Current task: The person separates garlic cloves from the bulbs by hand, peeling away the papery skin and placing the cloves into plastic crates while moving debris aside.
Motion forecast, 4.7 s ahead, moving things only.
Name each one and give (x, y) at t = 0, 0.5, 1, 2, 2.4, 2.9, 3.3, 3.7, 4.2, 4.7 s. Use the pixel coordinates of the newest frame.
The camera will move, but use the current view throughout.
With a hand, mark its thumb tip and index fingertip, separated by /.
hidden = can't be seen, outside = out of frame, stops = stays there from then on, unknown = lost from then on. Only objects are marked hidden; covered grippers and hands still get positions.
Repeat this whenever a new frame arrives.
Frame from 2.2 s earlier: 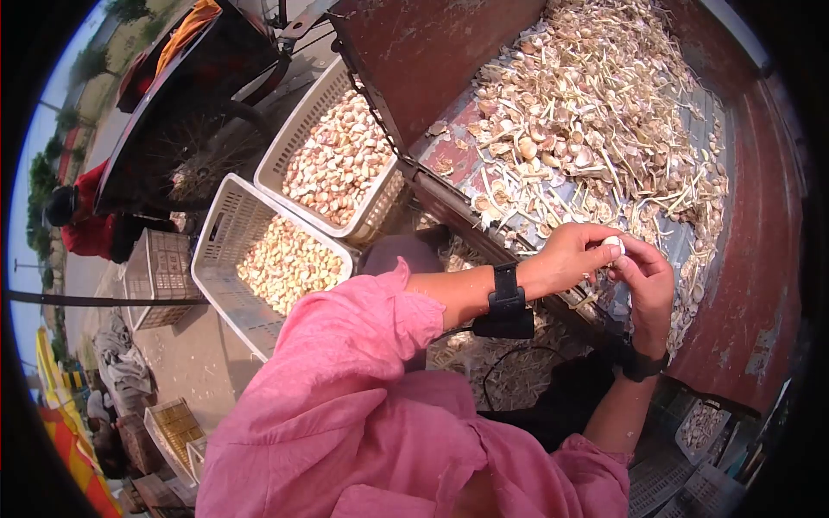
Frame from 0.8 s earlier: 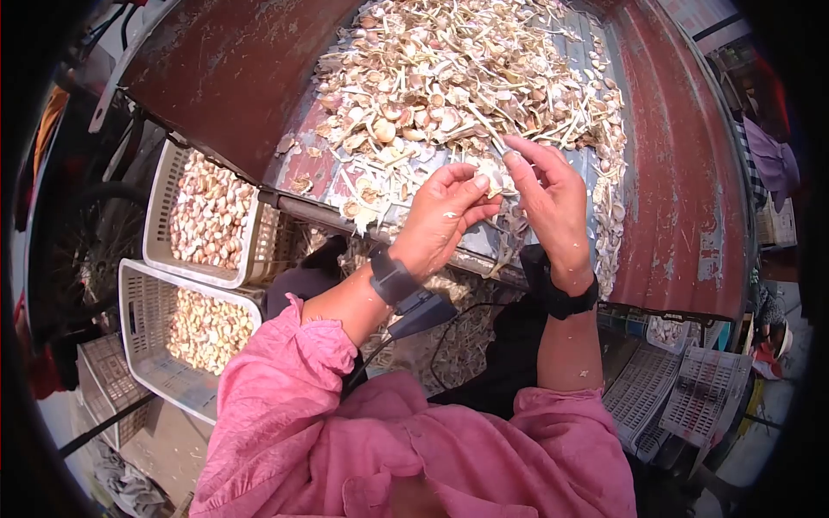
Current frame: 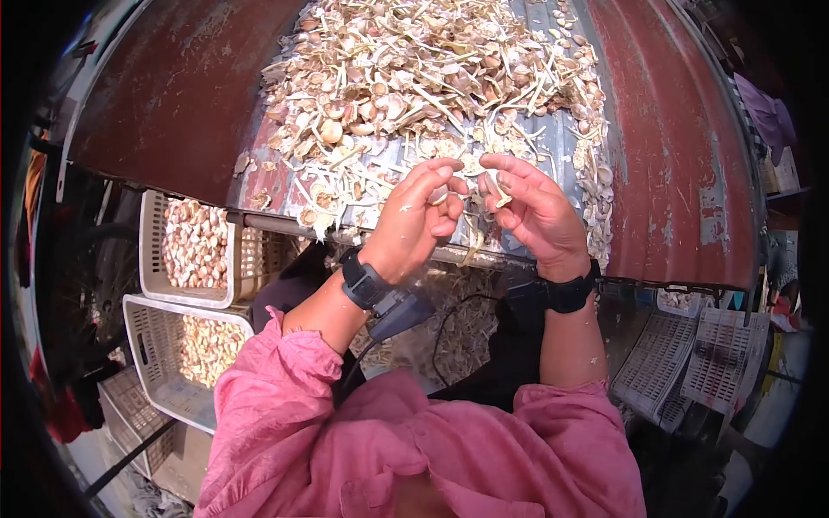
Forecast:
white garlic clove: (440, 192) (468, 189) (459, 172) hidden hidden (460, 202) hidden hidden hidden hidden
slim pale garlic clove: hidden hidden hidden (531, 165) (560, 156) (477, 184) hidden hidden hidden hidden
round brownish garlic clove: hidden hidden hidden hidden hidden hidden (583, 113) (542, 154) (499, 176) (440, 185)
left hand: (445, 169)/(459, 163) (473, 193)/(471, 183) (448, 165)/(466, 169) outside outside (467, 167)/(489, 165) (442, 166)/(448, 158) (470, 178)/(481, 173) (486, 182)/(496, 170) (431, 160)/(445, 167)
right hand: (511, 171)/(494, 160) (486, 178)/(486, 187) (506, 158)/(491, 153) (531, 167)/(530, 156) (566, 157)/(550, 134) (511, 179)/(509, 150) (591, 120)/(592, 113) (544, 163)/(551, 130) (504, 192)/(516, 136) (588, 112)/(589, 106)

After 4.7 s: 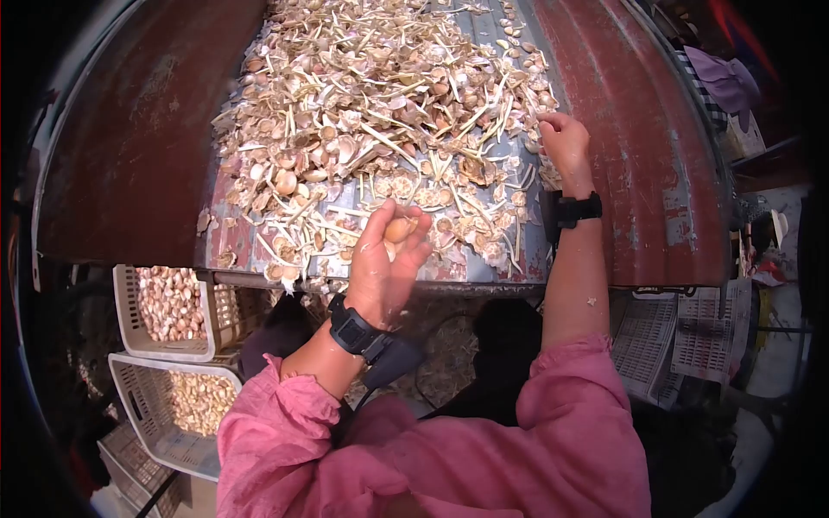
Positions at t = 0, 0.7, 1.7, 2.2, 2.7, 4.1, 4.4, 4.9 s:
round brownish garlic clove: (398, 229) (386, 217) (399, 237) (404, 240) (426, 258) (406, 253) (419, 256) (431, 264)
white-skinned garlic clove: hidden hidden hidden (477, 181) (441, 227) (474, 182) (610, 471) (471, 336)
left hand: (386, 205)/(401, 211) (382, 198)/(388, 187) (395, 208)/(406, 202) (404, 215)/(413, 208) (434, 221)/(445, 222) (405, 212)/(413, 215) (420, 218)/(428, 218) (431, 226)/(440, 219)
right hand: (542, 125)/(542, 118) (463, 209)/(464, 197) (482, 127)/(480, 115) (493, 188)/(489, 171) (453, 234)/(442, 210) (485, 175)/(473, 161) (635, 433)/(635, 427) (640, 471)/(648, 482)

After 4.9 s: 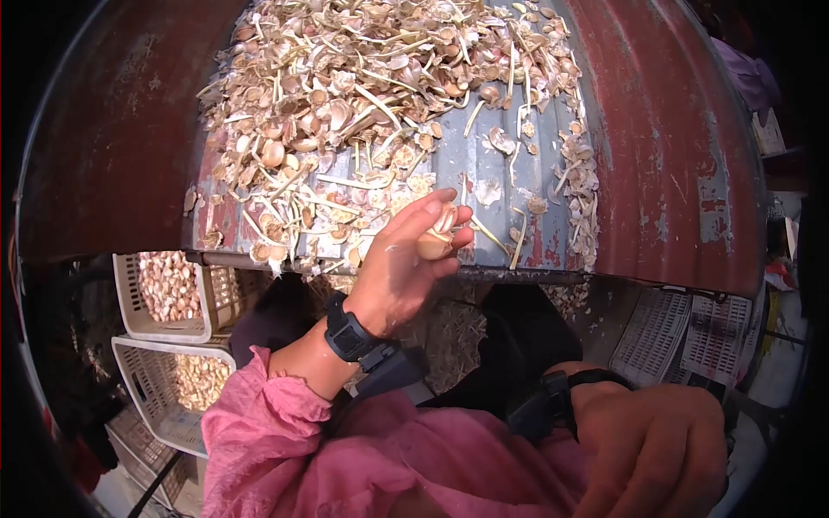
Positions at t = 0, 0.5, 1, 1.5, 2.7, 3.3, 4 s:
round brownish garlic clove: (433, 246) (408, 222) hidden hidden hidden (411, 199) (238, 309)
white-skinned garlic clove: (470, 350) (406, 258) hidden hidden (430, 245) (427, 240) (260, 333)
grey-husked garlic piece: (488, 93) (488, 93) (449, 172) (432, 184) (443, 203) (416, 221) (247, 312)
left hand: (433, 201)/(444, 193) (405, 190)/(424, 184) (415, 190)/(428, 179) (420, 174)/(438, 181) (419, 178)/(435, 170) (404, 167)/(426, 162) (218, 281)/(230, 270)
right hand: outside (493, 119)/(497, 102) (454, 167)/(438, 157) (478, 149)/(471, 153) (437, 171)/(435, 167) (502, 134)/(487, 117) (455, 87)/(453, 78)

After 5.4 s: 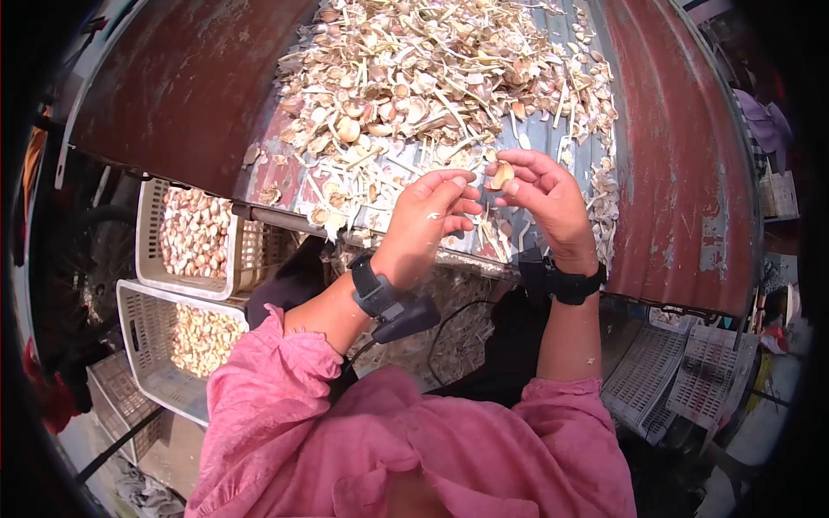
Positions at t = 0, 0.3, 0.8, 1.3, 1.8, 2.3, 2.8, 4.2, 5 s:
tan garlic clove: (501, 176) (498, 180) (451, 192) hidden hidden hidden hidden hidden hidden
small white garlic clove: (525, 141) (525, 141) (523, 137) (218, 318) hidden hidden hidden hidden hidden
small beige garlic clove: hidden hidden hidden hidden (520, 118) (500, 193) (462, 194) hidden hidden
left hand: (457, 180)/(471, 176) (475, 180)/(491, 167) (451, 177)/(462, 175) (453, 191)/(467, 186) (454, 171)/(470, 174) (482, 180)/(497, 190) (464, 175)/(477, 172) (456, 165)/(468, 164) (498, 190)/(497, 169)
right hand: (503, 185)/(497, 161) (504, 193)/(503, 164) (531, 139)/(534, 129) (354, 224)/(348, 188) (517, 119)/(516, 114) (515, 181)/(519, 184) (527, 128)/(522, 115) (504, 164)/(503, 154) (519, 170)/(514, 192)

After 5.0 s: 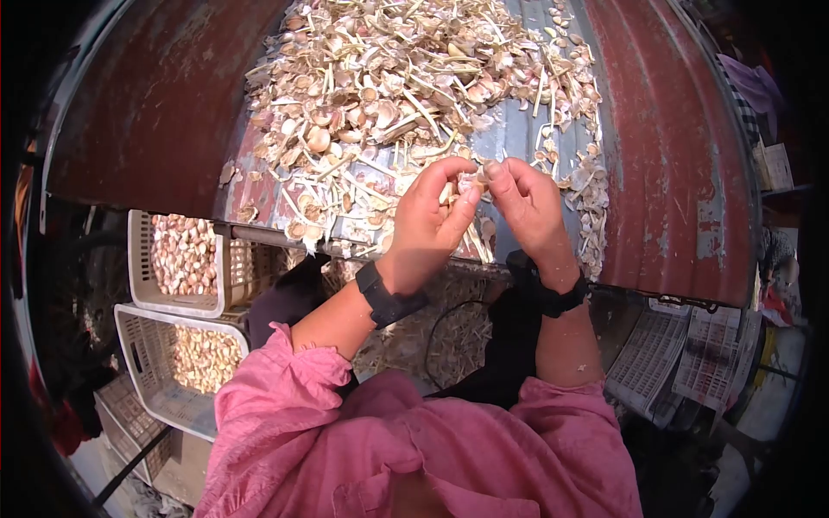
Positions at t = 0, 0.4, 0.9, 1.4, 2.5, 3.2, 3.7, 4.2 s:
pinkish garlic clove: (469, 183) (450, 165) (459, 185) (459, 197) (359, 209) hidden hidden hidden
plump garlic clove: hidden hidden hidden hidden hidden hidden (501, 141) (472, 182)
left hand: (472, 190)/(470, 167) (437, 162)/(453, 169) (441, 168)/(465, 187) (449, 174)/(472, 191) (416, 165)/(436, 168) (421, 178)/(424, 163) (441, 172)/(445, 168) (467, 183)/(470, 164)
right hand: (494, 167)/(491, 190) (510, 161)/(505, 174) (470, 196)/(470, 175) (463, 199)/(468, 182) (379, 241)/(360, 200) (511, 144)/(505, 126) (505, 145)/(505, 123) (478, 193)/(468, 158)

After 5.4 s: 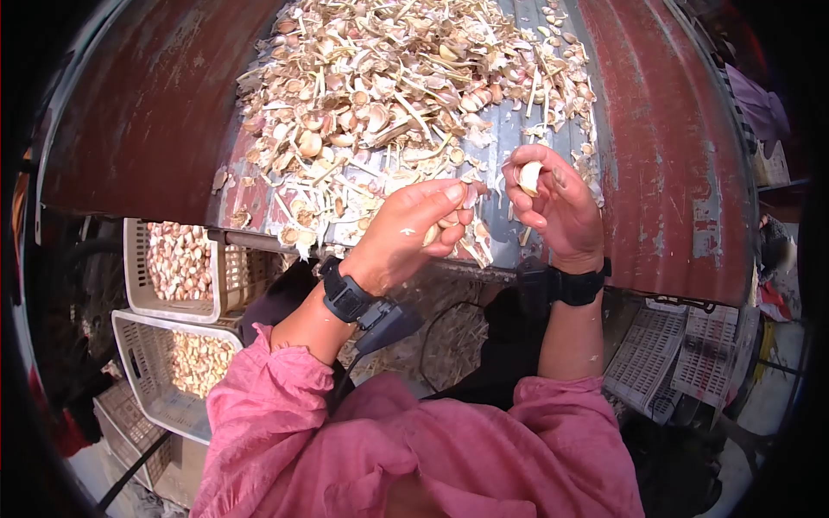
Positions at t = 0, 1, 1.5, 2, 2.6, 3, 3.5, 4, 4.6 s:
plump garlic clove: (530, 177) (214, 358) hidden hidden hidden hidden hidden hidden hidden
cream garlic clove: hidden hidden (479, 133) (489, 177) (418, 199) (370, 237) hidden hidden hidden
papery brown garlic piece: hidden hidden hidden hidden hidden (525, 146) (515, 159) (459, 185) (426, 171)
left hand: (461, 188)/(480, 193) (414, 171)/(429, 178) (395, 170)/(410, 171) (421, 179)/(447, 175) (409, 172)/(417, 175) (360, 209)/(371, 210) (127, 256)/(148, 247) (448, 199)/(455, 165) (418, 172)/(420, 156)
right hand: (542, 179)/(507, 150) (250, 341)/(219, 291) (482, 135)/(480, 127) (495, 188)/(485, 151) (485, 118)/(482, 107) (534, 152)/(530, 137) (526, 159)/(517, 138) (488, 187)/(475, 156) (508, 172)/(492, 162)

